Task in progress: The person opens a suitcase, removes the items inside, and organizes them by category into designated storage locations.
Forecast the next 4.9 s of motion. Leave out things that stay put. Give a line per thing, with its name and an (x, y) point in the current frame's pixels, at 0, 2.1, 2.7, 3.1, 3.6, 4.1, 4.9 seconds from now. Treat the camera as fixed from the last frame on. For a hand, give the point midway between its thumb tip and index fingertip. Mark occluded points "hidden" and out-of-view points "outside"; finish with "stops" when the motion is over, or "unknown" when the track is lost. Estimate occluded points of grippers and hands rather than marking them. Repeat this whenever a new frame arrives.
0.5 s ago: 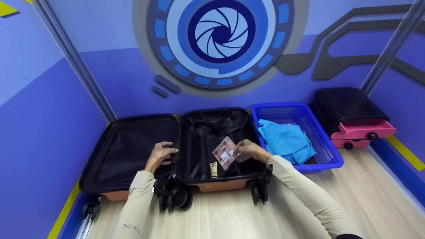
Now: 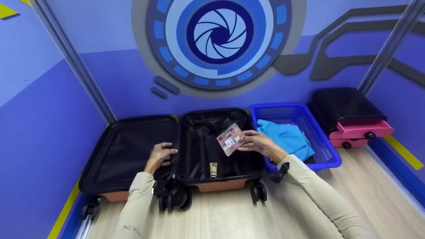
pink eyeshadow palette: (231, 139) (355, 124) stops

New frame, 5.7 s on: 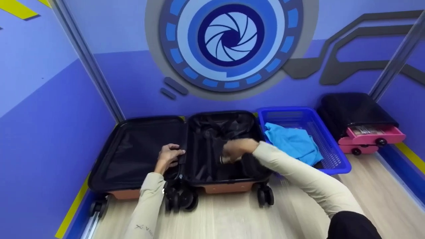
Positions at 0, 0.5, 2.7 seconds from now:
small beige cosmetic tube: (225, 158) (266, 118) hidden
right hand: (236, 162) (267, 123) unknown

